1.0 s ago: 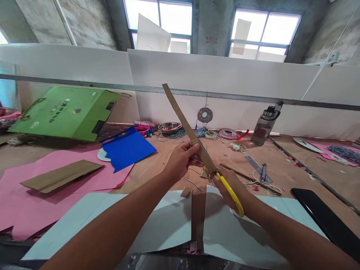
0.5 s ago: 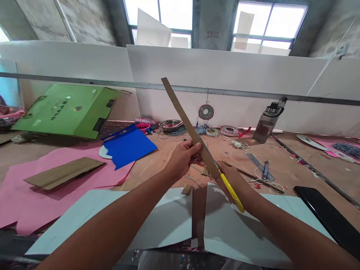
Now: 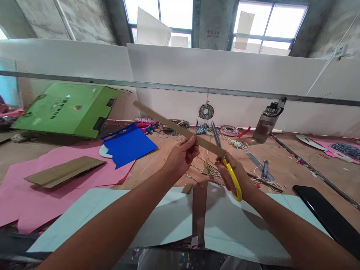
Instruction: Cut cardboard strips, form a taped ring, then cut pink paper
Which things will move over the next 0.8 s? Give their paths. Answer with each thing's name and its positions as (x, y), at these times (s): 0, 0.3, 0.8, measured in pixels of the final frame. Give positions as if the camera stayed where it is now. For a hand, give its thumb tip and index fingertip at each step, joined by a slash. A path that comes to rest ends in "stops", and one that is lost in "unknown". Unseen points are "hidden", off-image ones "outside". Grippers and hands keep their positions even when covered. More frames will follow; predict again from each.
long cardboard strip: (181, 131) (186, 140) (208, 133)
yellow and red scissors: (225, 161) (245, 152) (268, 141)
left hand: (197, 138)/(196, 142) (210, 147)/(208, 151) (213, 156)/(215, 156)
right hand: (216, 167)/(217, 164) (227, 156)/(232, 148) (253, 137)/(260, 134)

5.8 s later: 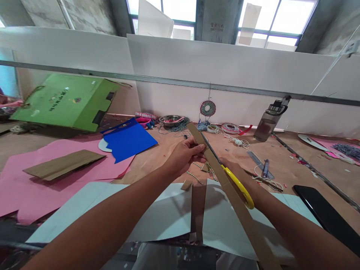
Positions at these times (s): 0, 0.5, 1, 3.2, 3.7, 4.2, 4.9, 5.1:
long cardboard strip: (228, 187) (228, 190) (226, 191) (235, 142) (255, 133) (223, 139) (192, 128) (192, 128)
yellow and red scissors: hidden (224, 172) hidden hidden (249, 145) (231, 154) (227, 157) (230, 157)
left hand: (209, 148)/(205, 147) (201, 137)/(198, 144) (208, 144)/(206, 150) (182, 134)/(181, 133) (217, 166)/(207, 162) (220, 162)/(218, 166) (204, 142)/(201, 145) (205, 143)/(203, 145)

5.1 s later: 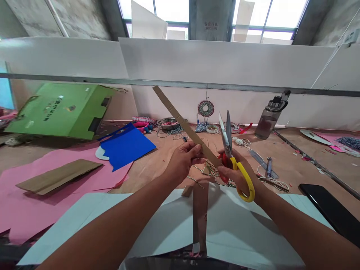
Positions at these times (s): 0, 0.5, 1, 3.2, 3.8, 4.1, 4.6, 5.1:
long cardboard strip: (189, 130) (174, 131) (201, 200) (225, 182) (224, 181) (223, 182) (221, 184) (222, 185)
yellow and red scissors: (232, 159) (248, 148) (252, 146) hidden (225, 169) (224, 169) (223, 172) (223, 172)
left hand: (204, 146)/(202, 148) (207, 152)/(206, 149) (216, 181)/(218, 175) (214, 153)/(205, 154) (211, 153)/(202, 153) (210, 153)/(203, 153) (202, 144)/(198, 149) (201, 145)/(199, 147)
right hand: (217, 168)/(218, 157) (236, 151)/(237, 142) (242, 146)/(241, 143) unknown

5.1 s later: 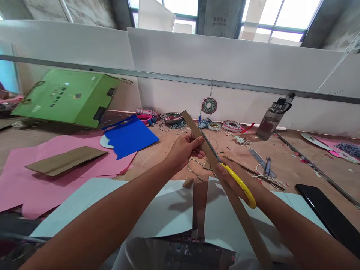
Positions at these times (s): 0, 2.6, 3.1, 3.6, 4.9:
long cardboard strip: (222, 178) (227, 183) (218, 168) (218, 167) (227, 188)
yellow and red scissors: (224, 166) (231, 179) (231, 156) (232, 158) (227, 166)
left hand: (205, 139)/(203, 141) (210, 142)/(206, 145) (197, 134)/(195, 137) (212, 149)/(213, 146) (209, 142)/(205, 144)
right hand: (215, 165)/(218, 175) (211, 174)/(211, 172) (220, 157)/(215, 161) (216, 164)/(215, 157) (216, 167)/(213, 166)

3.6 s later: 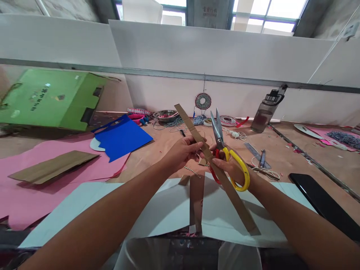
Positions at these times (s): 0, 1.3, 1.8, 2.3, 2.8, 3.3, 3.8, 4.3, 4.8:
long cardboard strip: (213, 162) (222, 183) (228, 183) (227, 184) (231, 160) (210, 130) (213, 136) (216, 146) (213, 157)
yellow and red scissors: (224, 152) (219, 161) (220, 162) (221, 164) (234, 145) (237, 154) (238, 163) stops
left hand: (205, 145)/(206, 142) (202, 137)/(198, 140) (205, 142)/(200, 141) (206, 143)/(201, 143) (184, 132)/(183, 132) (168, 130)/(167, 129) (175, 133)/(175, 133) (181, 138)/(179, 134) (189, 126)/(201, 133)
right hand: (210, 159)/(209, 153) (210, 163)/(208, 162) unknown

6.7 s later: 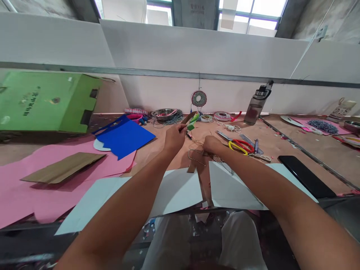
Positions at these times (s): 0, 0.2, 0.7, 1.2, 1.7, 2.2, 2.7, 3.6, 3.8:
long cardboard strip: (191, 120) (184, 117) (187, 119) (189, 120) (189, 122) (191, 123) (190, 123) (211, 122) (211, 122)
thin cardboard trimmings: (204, 148) (204, 158) (203, 219) hidden hidden hidden hidden hidden hidden
left hand: (187, 131)/(189, 129) (181, 128)/(183, 126) (184, 128)/(185, 127) (185, 128)/(187, 128) (185, 129)/(188, 129) (186, 131)/(189, 131) (186, 132)/(189, 132) (205, 143)/(209, 142) (205, 143)/(208, 138)

